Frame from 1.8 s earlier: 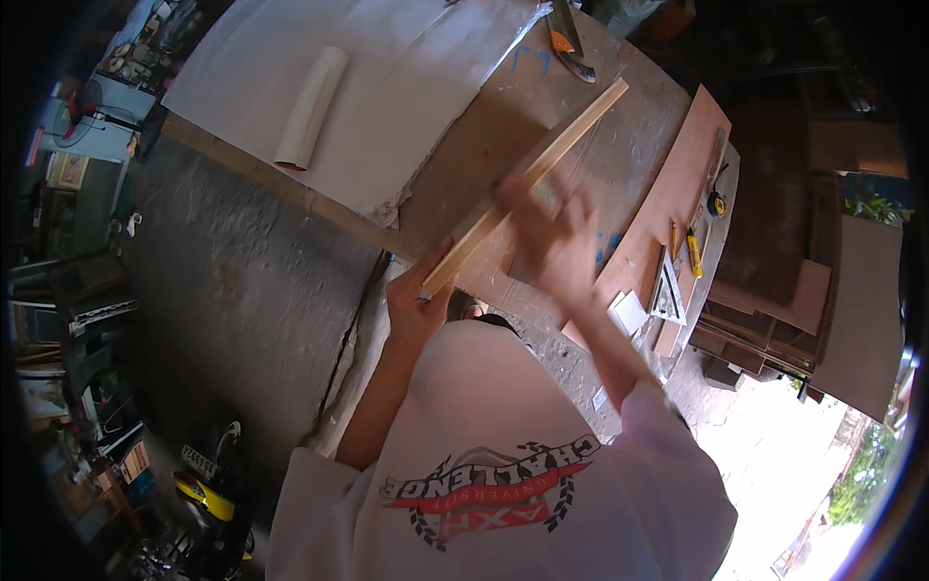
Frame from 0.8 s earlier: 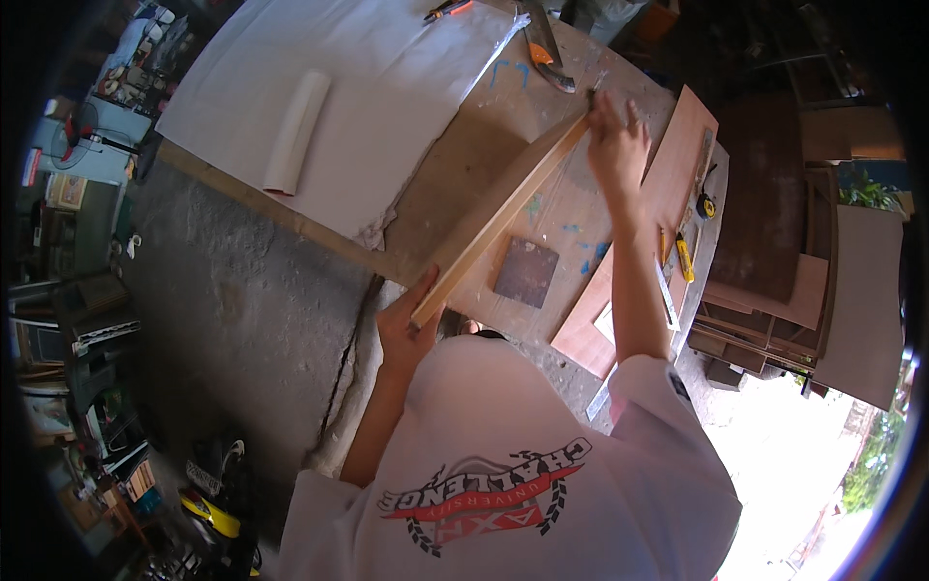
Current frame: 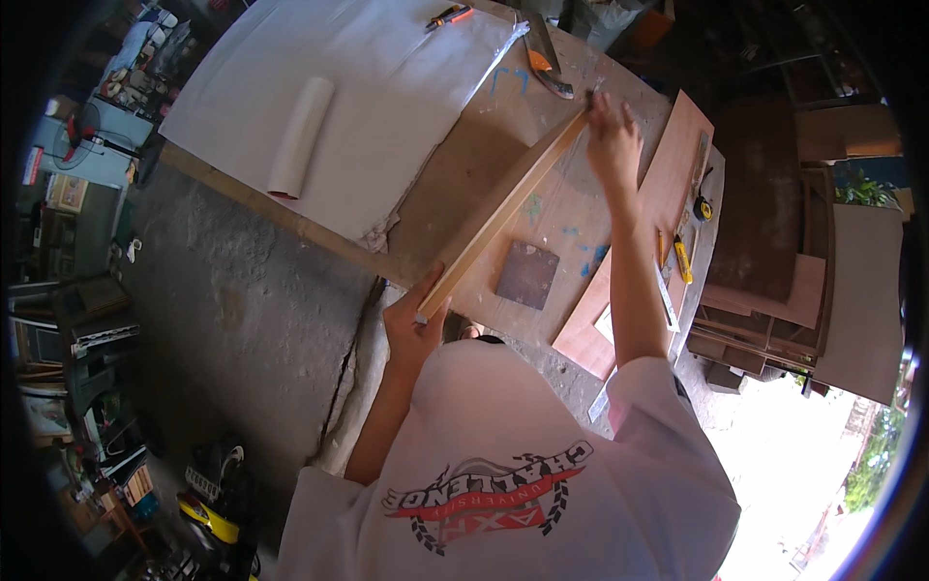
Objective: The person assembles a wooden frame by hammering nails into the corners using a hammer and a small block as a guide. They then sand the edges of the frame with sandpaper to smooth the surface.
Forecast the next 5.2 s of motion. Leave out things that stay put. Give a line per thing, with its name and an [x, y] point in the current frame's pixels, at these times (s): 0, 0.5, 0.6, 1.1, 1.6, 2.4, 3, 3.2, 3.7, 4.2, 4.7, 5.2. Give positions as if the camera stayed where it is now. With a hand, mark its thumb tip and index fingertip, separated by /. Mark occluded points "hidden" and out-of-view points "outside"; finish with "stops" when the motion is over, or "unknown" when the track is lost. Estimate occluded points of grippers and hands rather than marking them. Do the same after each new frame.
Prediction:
small dark sandpaper piece: [591, 100] [544, 139] [493, 205] [525, 166] [577, 113] [543, 155] [610, 100] [518, 207] [433, 271] [442, 254] [472, 222] [470, 216]
left hand: [445, 296]/[435, 268] [441, 289]/[431, 260] [441, 289]/[430, 261] [445, 292]/[436, 263] [449, 297]/[441, 267] [452, 296]/[440, 267] [466, 308]/[460, 278] [458, 301]/[450, 270] [447, 284]/[437, 254] stops
right hand: [584, 126]/[590, 103] [555, 164]/[543, 137] [535, 197]/[517, 171] [542, 179]/[534, 150] [578, 133]/[582, 113] [552, 165]/[552, 140] [601, 122]/[603, 105] [534, 219]/[526, 190] [470, 282]/[444, 256] [472, 277]/[447, 249] [477, 274]/[452, 243] [477, 267]/[455, 233]

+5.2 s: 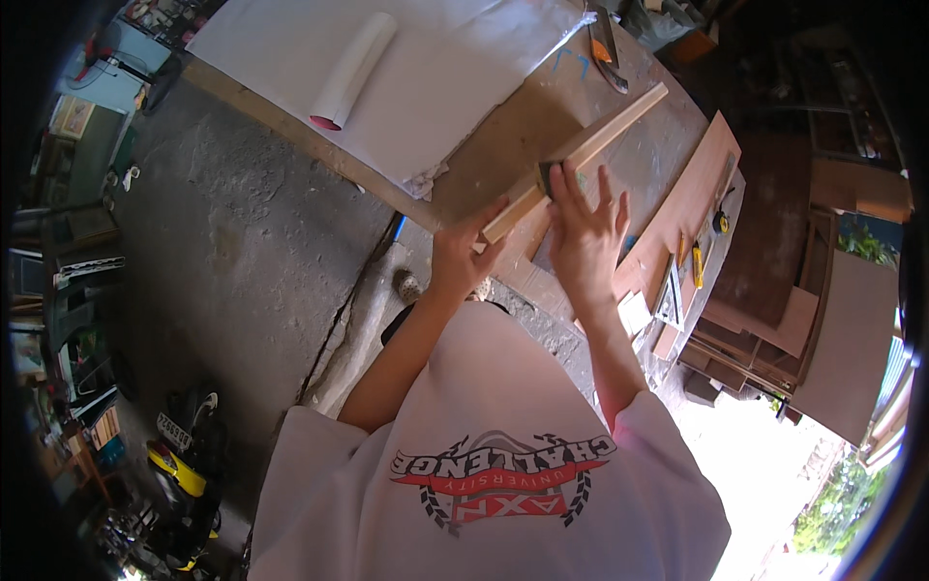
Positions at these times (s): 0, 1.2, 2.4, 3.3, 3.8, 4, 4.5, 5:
wooden frame with plywood panel: [566, 157] [567, 159] [589, 142] [628, 150] [625, 156] [622, 163] [626, 173] [629, 173]
small dark sandpaper piece: [549, 176] [625, 108] [713, 143] [668, 123] [575, 201] [646, 163] [661, 162] [621, 194]
left hand: [506, 238]/[498, 204] [506, 233]/[499, 202] [651, 112]/[619, 79] [571, 203]/[574, 163] [570, 224]/[589, 185] [576, 228]/[593, 187] [592, 238]/[593, 196] [580, 241]/[589, 201]
right hand: [544, 227]/[533, 189] [627, 128]/[628, 101] [718, 170]/[715, 146] [665, 172]/[668, 127] [603, 244]/[589, 196] [634, 219]/[630, 176] [664, 210]/[663, 167] [644, 241]/[630, 202]

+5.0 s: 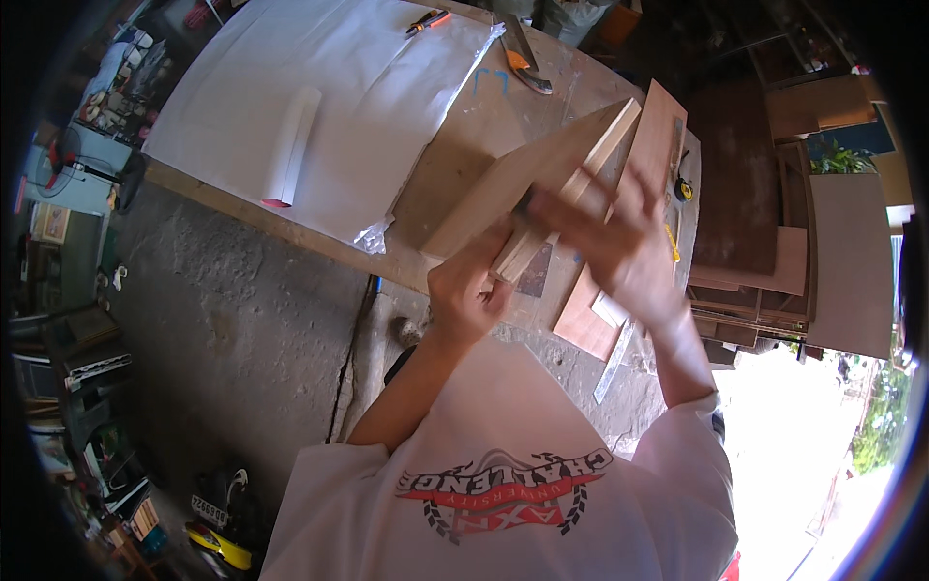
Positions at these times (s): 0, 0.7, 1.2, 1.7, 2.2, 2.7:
small dark sandpaper piece: [528, 206] [488, 249] [603, 114] [603, 114] [562, 156] [625, 88]
left hand: [508, 261]/[503, 222] [498, 259]/[495, 220] [503, 251]/[494, 218] [493, 254]/[486, 215] stops
right hand: [566, 244]/[537, 213] [529, 279]/[494, 255] [607, 160]/[596, 116] [605, 148]/[598, 110] [592, 163]/[576, 128] [614, 136]/[609, 101]

